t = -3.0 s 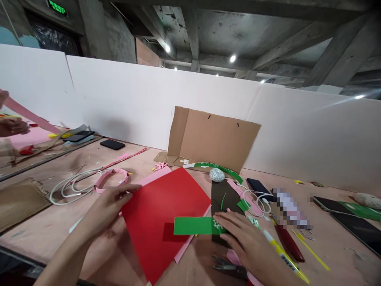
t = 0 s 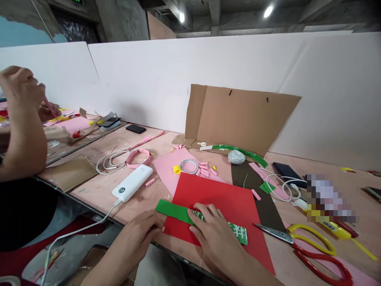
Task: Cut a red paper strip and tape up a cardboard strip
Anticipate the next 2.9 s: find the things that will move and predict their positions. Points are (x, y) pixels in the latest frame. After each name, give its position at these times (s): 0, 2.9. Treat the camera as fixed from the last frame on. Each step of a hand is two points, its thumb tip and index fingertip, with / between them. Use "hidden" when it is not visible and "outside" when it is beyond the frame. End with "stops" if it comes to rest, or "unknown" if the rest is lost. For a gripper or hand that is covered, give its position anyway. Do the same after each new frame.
green printed cardboard strip with brown back: (196, 219) (202, 230)
left hand: (159, 227)/(162, 233) (159, 242)/(171, 240)
right hand: (193, 224)/(185, 211) (213, 239)/(202, 231)

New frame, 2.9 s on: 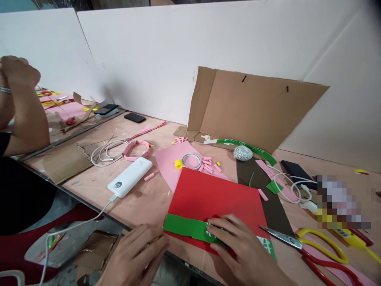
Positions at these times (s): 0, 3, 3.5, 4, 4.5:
right hand: (216, 241)/(204, 233) (224, 248)/(233, 246) (226, 246)/(234, 247) (236, 249)/(237, 250) (248, 257)/(237, 256)

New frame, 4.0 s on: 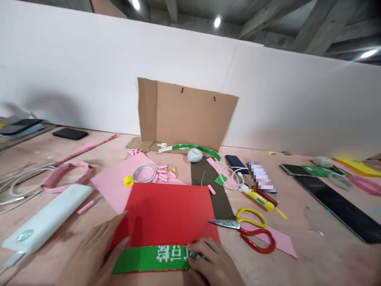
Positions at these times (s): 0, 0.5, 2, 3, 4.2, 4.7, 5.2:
green printed cardboard strip with brown back: (161, 257) (160, 260) (156, 261) (150, 240) (97, 202) (116, 177) (129, 223)
red paper sheet: (167, 218) (167, 218) (167, 214) (161, 212) (168, 218) (171, 225) (168, 215)
scissors with red and yellow handles: (243, 227) (243, 227) (243, 227) (234, 225) (257, 223) (253, 203) (220, 188)
left hand: (125, 235)/(125, 220) (102, 246)/(111, 241) (110, 241)/(116, 216) (108, 218)/(105, 201) (129, 215)/(122, 210) (130, 199)/(136, 178) (129, 171)/(133, 152)
right hand: (190, 261)/(189, 263) (199, 265)/(189, 270) (198, 264)/(189, 269) (237, 223)/(226, 214) (257, 230)/(255, 217) (246, 208)/(242, 200) (207, 203)/(211, 185)

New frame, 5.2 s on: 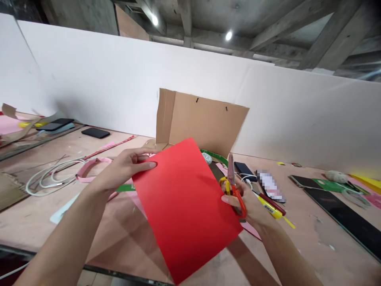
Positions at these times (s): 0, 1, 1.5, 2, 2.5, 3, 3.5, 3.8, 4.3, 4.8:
red paper sheet: (186, 207) (181, 136) (177, 132) (188, 150) (188, 153) (187, 157) (191, 145) (192, 157) (195, 152) (199, 159)
scissors with red and yellow handles: (232, 188) (222, 189) (199, 212) (200, 208) (200, 206) (198, 206) (199, 206) stops
left hand: (159, 164)/(159, 150) (173, 143)/(173, 139) (162, 143)/(163, 138) (176, 152)/(178, 150) (179, 155)/(181, 154) (180, 155)/(181, 155) (179, 154)/(181, 154) (183, 158)/(179, 167) (184, 159)/(178, 176) (187, 162)/(179, 176)
right hand: (220, 199)/(224, 185) (216, 188)/(213, 180) (192, 211)/(188, 202) unknown

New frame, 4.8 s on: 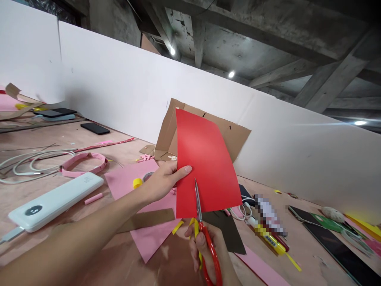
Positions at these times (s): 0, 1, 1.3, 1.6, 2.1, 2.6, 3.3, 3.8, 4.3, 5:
red paper sheet: (207, 165) (208, 168) (209, 165) (210, 164) (220, 162) (218, 162) (220, 168) (217, 169) (217, 170) (225, 179)
scissors with red and yellow handles: (201, 224) (202, 225) (202, 225) (202, 225) (205, 224) (205, 224) (209, 224) stops
left hand: (194, 166)/(182, 181) (196, 168)/(183, 183) (196, 170)/(181, 183) (197, 171)/(183, 183) (201, 175)/(189, 189) (202, 177)/(185, 189) (208, 185)/(191, 200) (203, 179)/(189, 193) (205, 182)/(188, 196) (204, 180)/(192, 196)
right hand: (187, 230)/(184, 235) (187, 229)/(184, 238) (190, 229)/(184, 234) (191, 229)/(185, 234) (199, 230)/(193, 243) (197, 226)/(191, 239) (202, 224)/(196, 239) (199, 223)/(196, 238) (199, 227)/(195, 239) (200, 222)/(202, 238)

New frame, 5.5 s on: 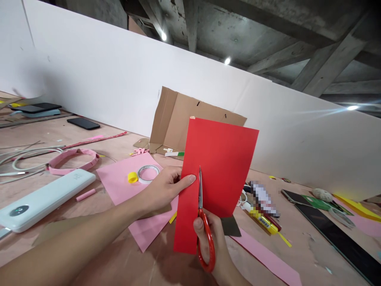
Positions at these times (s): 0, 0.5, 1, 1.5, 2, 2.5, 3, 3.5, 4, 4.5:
red paper sheet: (215, 173) (219, 177) (221, 181) (221, 181) (223, 181) (222, 174) (214, 177) (212, 176) (215, 176) (219, 159)
scissors with red and yellow handles: (204, 211) (205, 211) (207, 210) (207, 211) (207, 211) (209, 207) (203, 206) (202, 201) (205, 194) (208, 186)
left hand: (198, 175)/(190, 192) (202, 182)/(191, 198) (203, 187)/(194, 204) (200, 164)/(189, 181) (203, 170)/(198, 186) (205, 173)/(197, 190) (198, 163)/(182, 182) (198, 167)/(186, 186) (199, 173)/(192, 191) (201, 176)/(200, 193)

